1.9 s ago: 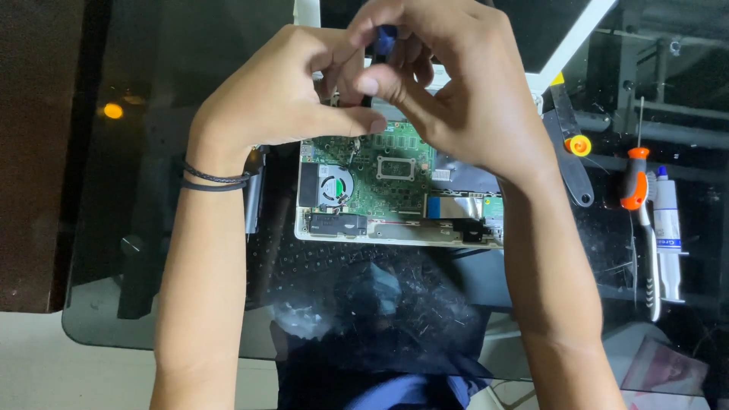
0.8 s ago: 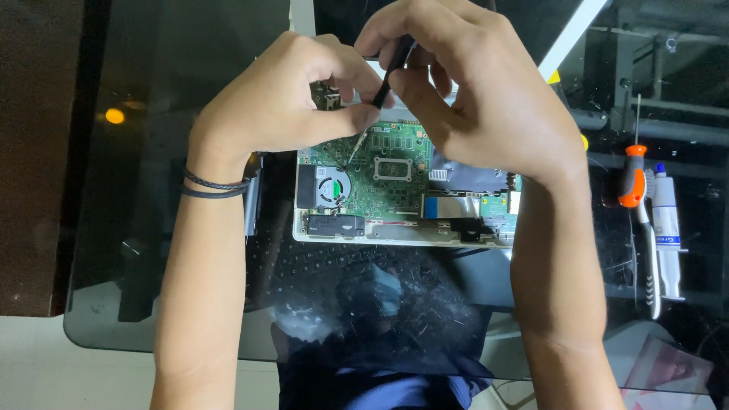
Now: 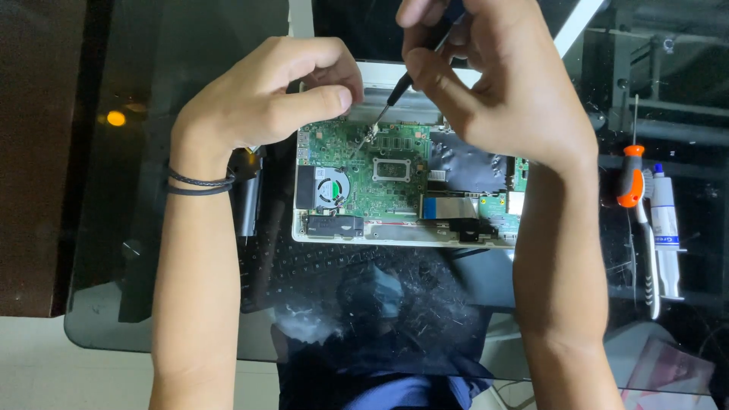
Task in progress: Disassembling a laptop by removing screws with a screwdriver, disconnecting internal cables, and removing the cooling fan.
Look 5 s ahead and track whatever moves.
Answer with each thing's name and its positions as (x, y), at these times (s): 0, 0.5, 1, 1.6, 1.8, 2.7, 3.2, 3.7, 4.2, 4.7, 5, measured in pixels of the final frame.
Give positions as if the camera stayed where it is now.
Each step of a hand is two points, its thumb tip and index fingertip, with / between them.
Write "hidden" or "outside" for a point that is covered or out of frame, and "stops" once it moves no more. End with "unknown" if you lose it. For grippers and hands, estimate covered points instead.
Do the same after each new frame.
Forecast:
black precision screwdriver with blue cap: (403, 84) (391, 91) (431, 72) (431, 75) (431, 77) (343, 133) (340, 134) (338, 137) (328, 128) (306, 146) (307, 146)
left hand: (347, 101)/(352, 107) (347, 111)/(353, 110) (351, 162)/(346, 156) (401, 131)/(385, 127) (404, 138)/(384, 133) (330, 172)/(345, 156) (340, 168)/(359, 159) (339, 172)/(359, 161) (327, 167)/(343, 169) (313, 177)/(321, 176) (317, 184)/(305, 169)
right hand: (412, 49)/(406, 29) (399, 66)/(384, 45) (470, 14)/(480, 1) (462, 21)/(469, 4) (462, 21)/(469, 8) (346, 109)/(345, 97) (343, 113)/(337, 99) (337, 118)/(334, 107) (318, 132)/(323, 105) (348, 155)/(298, 144) (370, 170)/(297, 147)

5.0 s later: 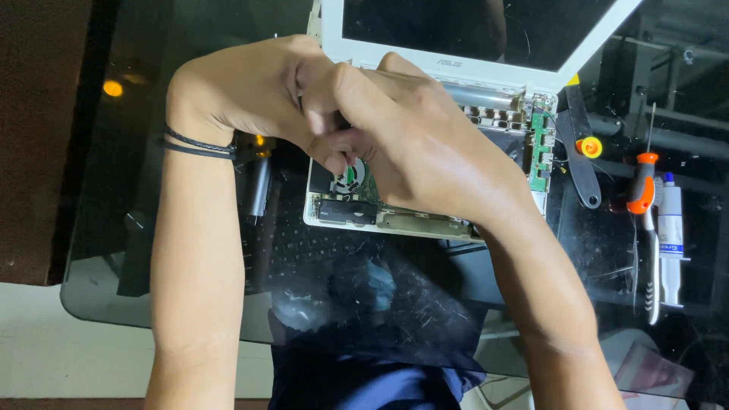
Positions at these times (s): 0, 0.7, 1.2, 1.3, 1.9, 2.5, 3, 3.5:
black precision screwdriver with blue cap: (342, 123) (356, 101) (360, 98) (361, 100) (353, 99) (353, 123) (355, 120) (420, 84)
left hand: (338, 166)/(326, 150) (355, 145)/(351, 137) (356, 150)/(347, 126) (361, 150)/(348, 119) (354, 154)/(326, 124) (347, 176)/(347, 142) (349, 172)/(342, 145) (335, 162)/(355, 132)
right hand: (401, 154)/(334, 122) (339, 107)/(349, 50) (337, 108)/(325, 50) (344, 94)/(326, 51) (331, 98)/(333, 64) (333, 131)/(311, 106) (347, 122)/(329, 99) (442, 31)/(448, 6)

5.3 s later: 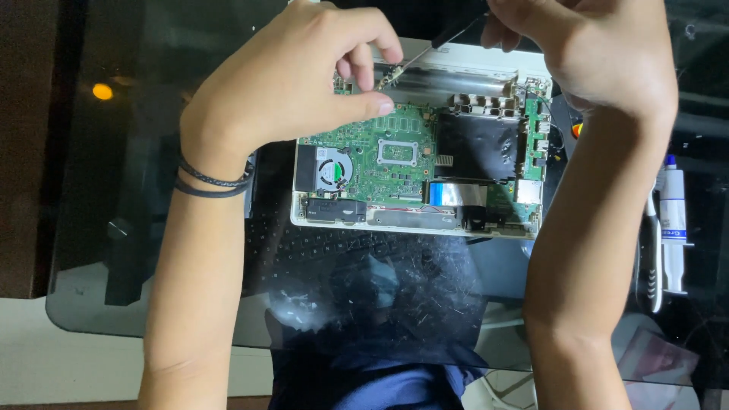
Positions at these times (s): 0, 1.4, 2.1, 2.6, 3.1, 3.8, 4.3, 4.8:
black precision screwdriver with blue cap: (444, 38) (456, 79) stops
left hand: (387, 104)/(391, 65) (326, 162)/(332, 142) (312, 142)/(315, 148) (309, 140)/(321, 140) (313, 140)/(319, 149) (294, 130)/(310, 141) (280, 127)/(288, 133) (293, 140)/(287, 144)
right hand: outside/(498, 41) (369, 173)/(369, 171) (344, 175)/(356, 184) (344, 179)/(353, 184) (345, 185)/(349, 185) (359, 159)/(353, 145) (349, 162)/(350, 150) (347, 163)/(355, 145)

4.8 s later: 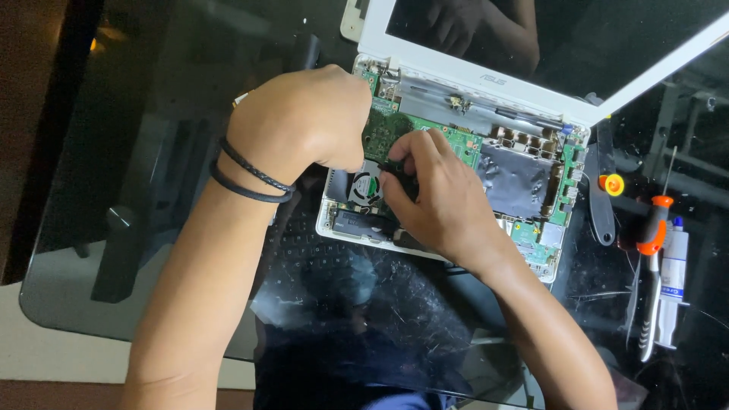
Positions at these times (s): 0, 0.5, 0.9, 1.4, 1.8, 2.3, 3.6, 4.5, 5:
laptop cooling fan: (358, 184) (361, 184) (364, 178) (364, 179) (364, 180) (370, 202) (373, 205) (435, 162) (471, 97)
left hand: (333, 147)/(326, 151) (349, 166)/(354, 159) (358, 188)/(350, 169) (362, 176)/(363, 161) (355, 186)/(362, 159) (411, 189)/(346, 172) (416, 189)/(339, 168) (423, 164)/(348, 162) (422, 170)/(351, 171)
right hand: (386, 180)/(398, 163) (388, 181)/(398, 168) (380, 184)/(390, 176) (370, 210)/(409, 209) (373, 202)/(402, 207) (382, 196)/(396, 180) (394, 200)/(393, 179) (443, 168)/(443, 161) (496, 116)/(496, 125)

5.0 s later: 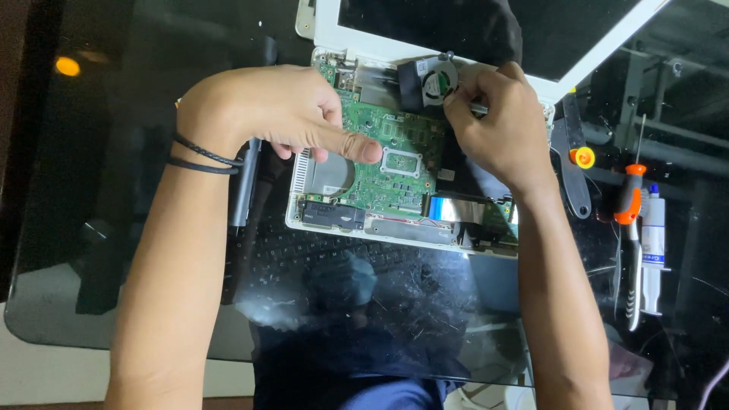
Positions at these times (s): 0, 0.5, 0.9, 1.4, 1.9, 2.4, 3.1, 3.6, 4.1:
left hand: (377, 157)/(315, 166) (340, 155)/(322, 157) (319, 149)/(316, 157) (316, 157)/(333, 150) (309, 183)/(323, 161) (334, 190)/(335, 148) (318, 178)/(333, 169) (318, 172)/(332, 163) (308, 181)/(325, 152)
right hand: (456, 99)/(457, 108) (432, 135)/(439, 128) (345, 197)/(345, 195) (339, 197)/(342, 196) (338, 198)/(346, 195) (337, 202)/(347, 201) (343, 201)/(352, 197) (370, 226)/(379, 216) (374, 200)/(374, 198)

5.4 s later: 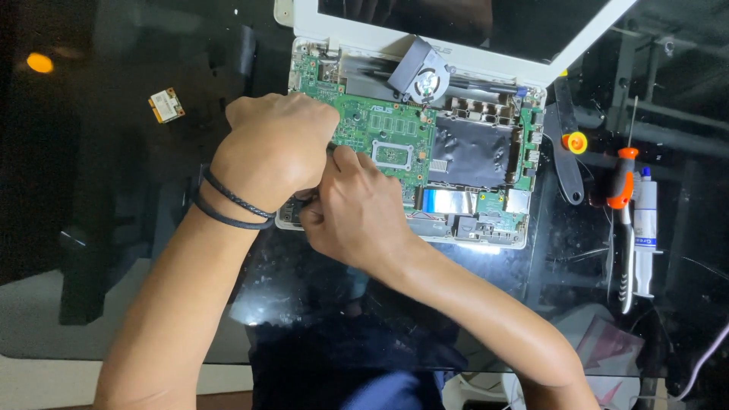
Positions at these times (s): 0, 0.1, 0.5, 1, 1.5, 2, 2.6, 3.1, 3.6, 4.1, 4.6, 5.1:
black precision screwdriver with blue cap: (467, 84) (467, 84) (467, 84) (467, 84) (467, 84) (467, 84) (467, 84) (467, 84) (469, 79) (508, 51) (555, 34) (619, 77)
left hand: (308, 148)/(309, 144) (305, 147)/(304, 148) (316, 163)/(309, 145) (293, 174)/(312, 157) (378, 207)/(369, 171) (391, 228)/(396, 196) (391, 231)/(432, 178) (389, 229)/(428, 186) (387, 223)/(433, 172) (383, 224)/(429, 173) (382, 213)/(425, 180) (407, 216)/(435, 172)
right hand: (327, 214)/(332, 185) (327, 216)/(330, 189) (343, 205)/(341, 198) (477, 183)/(475, 177) (494, 187)/(479, 185) (490, 184)/(479, 184) (571, 152)/(549, 147) (537, 96)/(540, 70) (511, 87)/(521, 74) (569, 36)/(549, 32) (639, 30)/(609, 20) (699, 75)/(669, 69)

